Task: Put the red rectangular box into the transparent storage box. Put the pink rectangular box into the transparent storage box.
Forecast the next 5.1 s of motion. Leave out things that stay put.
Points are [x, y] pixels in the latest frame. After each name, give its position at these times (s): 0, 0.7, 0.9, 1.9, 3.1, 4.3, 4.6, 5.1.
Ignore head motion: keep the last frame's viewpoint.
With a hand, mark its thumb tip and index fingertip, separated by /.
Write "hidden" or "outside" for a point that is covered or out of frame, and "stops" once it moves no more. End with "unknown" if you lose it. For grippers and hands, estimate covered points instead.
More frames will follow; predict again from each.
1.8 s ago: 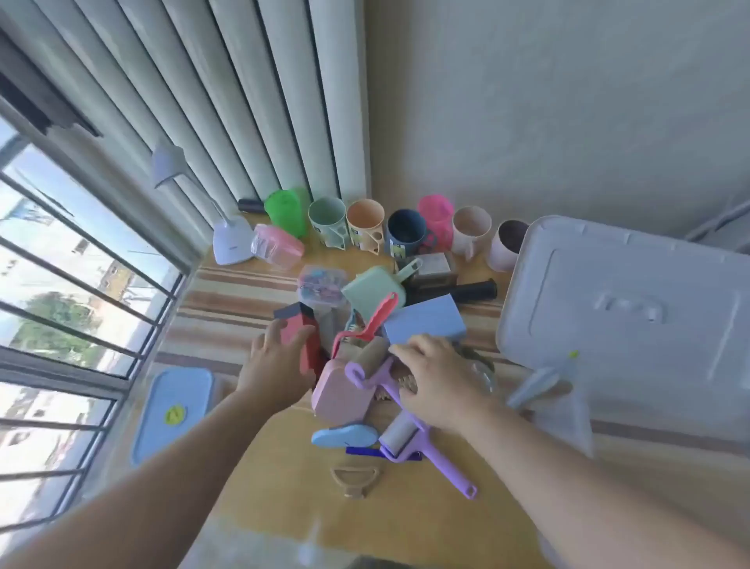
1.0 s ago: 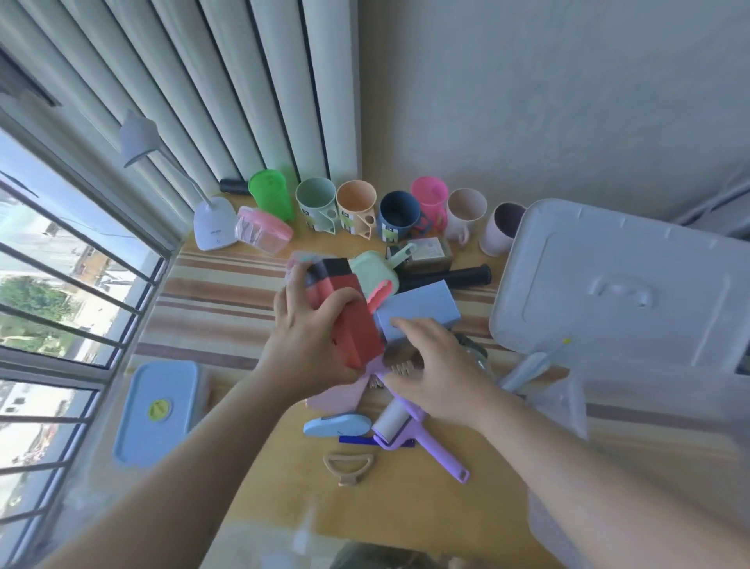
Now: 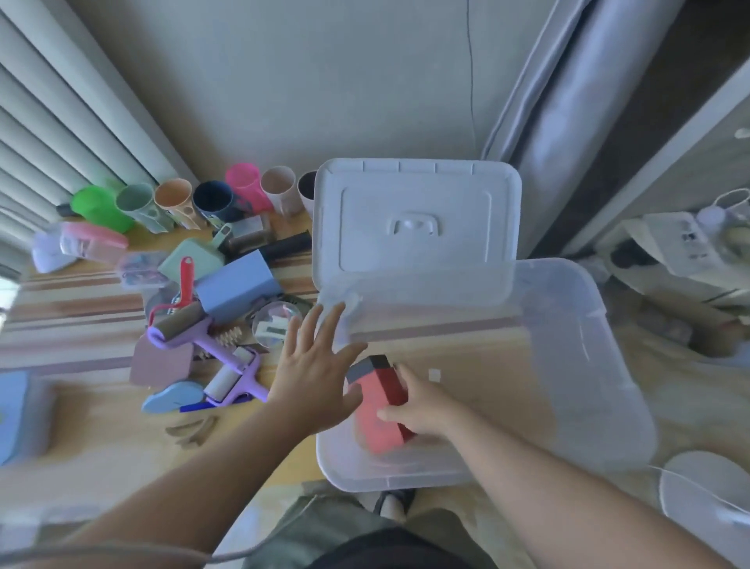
pink rectangular box: [159, 363] [159, 363] [159, 363] [162, 353] [239, 276] [426, 353] [399, 332] [371, 332]
purple lint roller with brown roll: [186, 328] [186, 328] [186, 328] [187, 311] [419, 314] [420, 410] stops
left hand: [361, 386]/[363, 345] [307, 366]/[305, 334] [262, 363]/[267, 330] [164, 362]/[131, 314] [241, 315]/[232, 235] [416, 382]/[417, 324] [343, 355]/[333, 301] [341, 350]/[317, 289]
right hand: [378, 413]/[385, 363] [378, 388]/[372, 354] [332, 330]/[324, 309] [208, 324]/[219, 323] [447, 335]/[445, 322] [448, 369]/[439, 343] [427, 342]/[407, 317] [394, 349]/[385, 326]

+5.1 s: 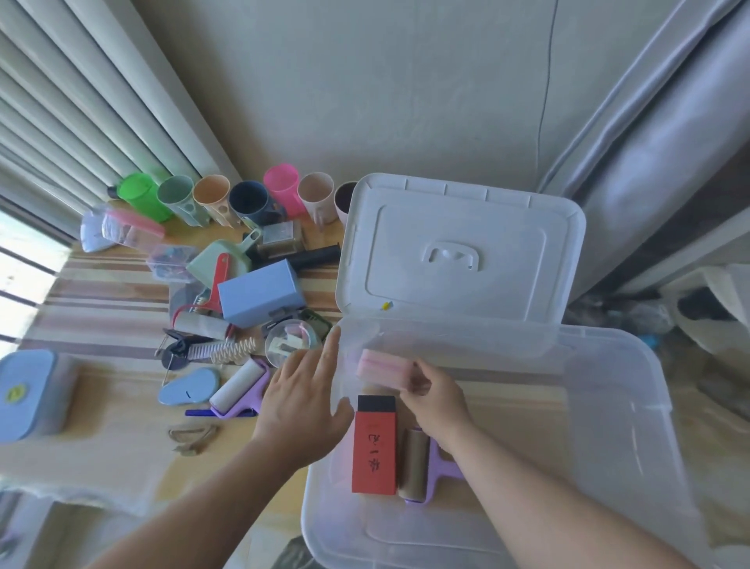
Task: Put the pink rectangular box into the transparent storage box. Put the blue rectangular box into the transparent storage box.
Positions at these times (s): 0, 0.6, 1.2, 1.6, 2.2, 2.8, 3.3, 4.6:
purple lint roller with white roll: [246, 389] [246, 389] [246, 390] [210, 358] [473, 406] [455, 396] stops
light blue oval gadget: [189, 387] [189, 387] [195, 385] [173, 375] [375, 383] [431, 412] [452, 450] [512, 391]
left hand: [346, 397]/[330, 326] [256, 400]/[258, 368] [187, 409]/[188, 364] [160, 397]/[166, 372] [364, 418]/[363, 362] [415, 431]/[419, 393] [414, 433]/[431, 404] [439, 450]/[453, 425]
right hand: [408, 395]/[401, 367] [400, 383]/[390, 351] [258, 419]/[264, 408] [236, 386]/[226, 381] [502, 434]/[511, 437] [480, 412]/[472, 382] [467, 463]/[464, 444] [503, 411]/[536, 398]

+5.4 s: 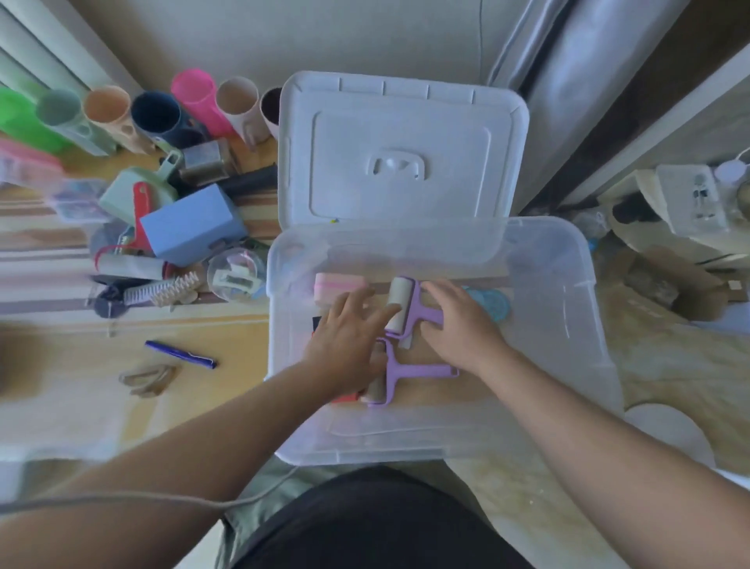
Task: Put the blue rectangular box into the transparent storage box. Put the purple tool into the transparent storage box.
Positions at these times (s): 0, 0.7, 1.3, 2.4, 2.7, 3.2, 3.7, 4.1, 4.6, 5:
dark blue pen: [182, 354] [182, 354] [184, 349] [369, 303] [438, 336] stops
tan semicircular hair claw: [148, 380] [148, 380] [111, 343] [192, 281] [377, 324] [405, 329] [410, 361] [437, 350] [460, 341] [471, 359]
cream wavy hair claw: [176, 289] [176, 289] [176, 289] [192, 232] [386, 289] [465, 349] [489, 377] [490, 372] stops
left hand: [379, 356]/[392, 309] [151, 397]/[145, 352] [115, 358]/[106, 336] [217, 298]/[209, 281] [384, 352]/[388, 311] [424, 354]/[411, 343] [425, 378]/[418, 347] [464, 349]/[444, 351] [419, 356]/[422, 330] [380, 374]/[389, 345]
right hand: [428, 325]/[426, 286] [173, 358]/[165, 335] [196, 356]/[188, 347] [389, 319]/[382, 318] [424, 334]/[416, 305] [472, 361]/[476, 345] [474, 361]/[478, 338] [465, 376]/[446, 338] [461, 333]/[481, 340] [451, 362]/[461, 329]

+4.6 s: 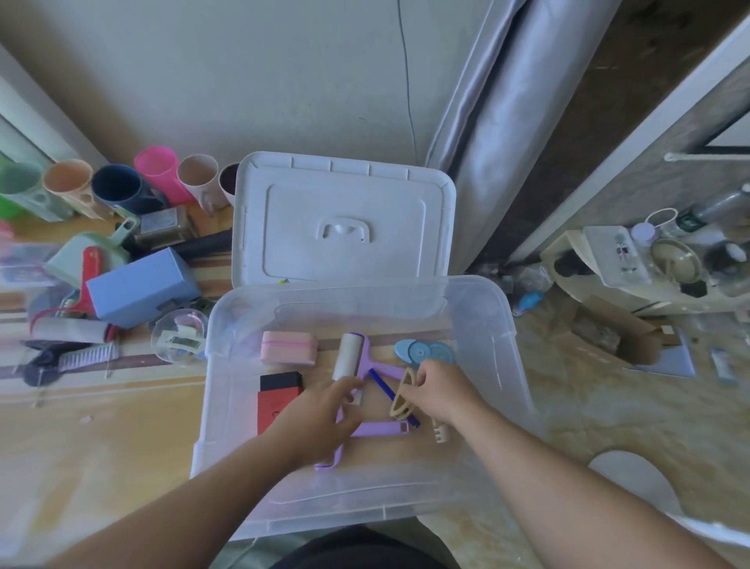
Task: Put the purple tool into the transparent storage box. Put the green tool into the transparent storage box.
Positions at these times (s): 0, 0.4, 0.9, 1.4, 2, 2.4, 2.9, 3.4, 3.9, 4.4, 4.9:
tan semicircular hair claw: [405, 394] [419, 414] stops
clear round container of clips: [182, 337] [182, 337] [182, 337] [189, 341] [90, 379] [100, 389] [106, 344] [332, 410] [424, 349] stops
black hair claw: [156, 319] [156, 319] [156, 319] [156, 319] [156, 319] [178, 332] [78, 343] [283, 377] [334, 397] [365, 377] [376, 416]
left hand: [360, 412]/[364, 385] [319, 433]/[331, 402] [169, 351]/[169, 306] [164, 369]/[187, 318] [35, 375]/[58, 329] [174, 319]/[174, 329] [82, 314]/[81, 298] [293, 383]/[315, 366] [331, 410]/[346, 370] [369, 391]/[374, 341] [374, 439]/[399, 367]
right hand: [405, 386]/[423, 392] [396, 417]/[407, 382] [185, 342]/[173, 306] [175, 358]/[156, 333] [65, 393]/[100, 367] [84, 400]/[104, 371] [77, 378]/[114, 317] [321, 428]/[334, 371] [412, 376]/[434, 358] [375, 389]/[375, 356] [386, 427]/[380, 401]

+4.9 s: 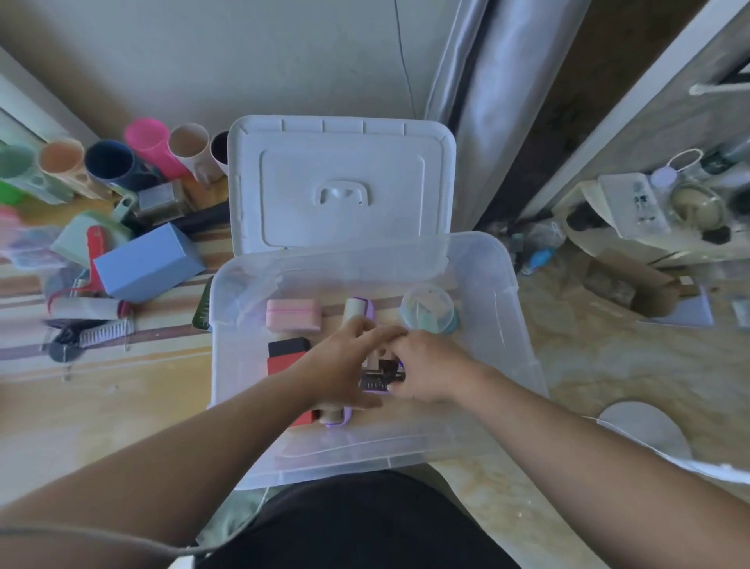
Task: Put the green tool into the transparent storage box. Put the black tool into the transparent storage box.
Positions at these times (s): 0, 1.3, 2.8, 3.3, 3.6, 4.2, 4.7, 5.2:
black hair claw: [381, 375] hidden hidden [388, 409] stops
brush in flat plastic packaging: [209, 288] [209, 288] [134, 280] [347, 329] [385, 360] [367, 366] stops
dark green slotted slicer: [204, 305] [204, 305] [205, 310] [255, 295] [350, 348] [358, 335] [348, 328] [348, 328]
left hand: [378, 396]/[399, 328] [222, 322]/[220, 321] [198, 313]/[191, 290] [234, 340]/[222, 254] [325, 379]/[350, 310] [337, 328]/[355, 324] [277, 338]/[290, 313] [113, 306]/[105, 266]
right hand: [390, 385]/[383, 361] [202, 308]/[193, 279] [145, 272]/[146, 284] [373, 328]/[369, 326] [384, 369]/[391, 373] [368, 336]/[349, 324] [355, 313]/[352, 306] [163, 264]/[144, 236]

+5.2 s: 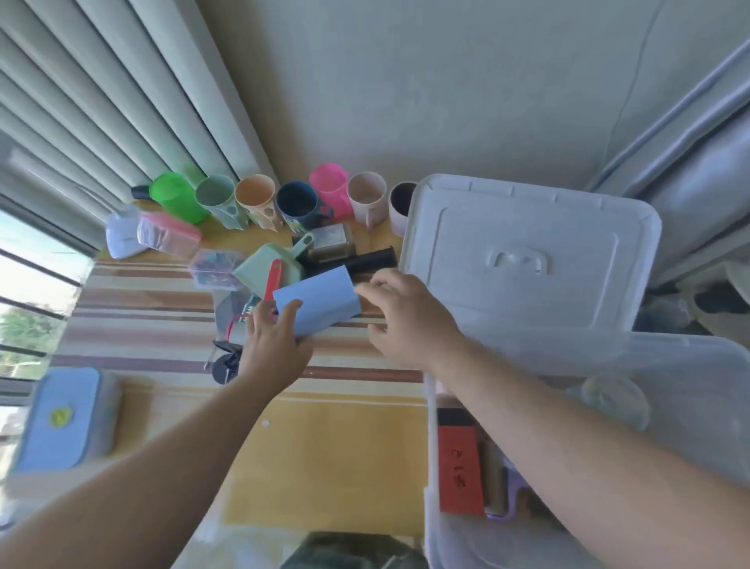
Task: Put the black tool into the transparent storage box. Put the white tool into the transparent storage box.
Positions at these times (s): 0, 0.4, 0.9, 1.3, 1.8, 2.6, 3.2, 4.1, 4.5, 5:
blue rectangular box: [316, 300] [318, 302] [328, 308] [598, 465] [574, 511] [536, 506] stops
red lint roller: [270, 289] [270, 289] [270, 289] [270, 289] [270, 289] [270, 289] [269, 335] [317, 344] [338, 333] [542, 424]
mint green small dustpan: [267, 269] [267, 269] [267, 269] [267, 269] [267, 269] [267, 269] [267, 269] [283, 278] [271, 287] [457, 394]
left hand: [301, 347]/[297, 305] [296, 336]/[288, 285] [286, 357]/[289, 276] [536, 512]/[568, 400] [533, 548]/[560, 467] [271, 371]/[264, 330] [272, 367]/[256, 316] [293, 305]/[291, 247] [288, 325]/[264, 274] [496, 464]/[476, 370]
right hand: [376, 321]/[360, 290] [357, 308]/[333, 265] [365, 336]/[363, 269] [645, 528]/[614, 417] [609, 561]/[587, 464] [335, 356]/[322, 328] [298, 339]/[276, 311] [332, 342]/[337, 341] [357, 339]/[362, 334] [567, 439]/[554, 414]

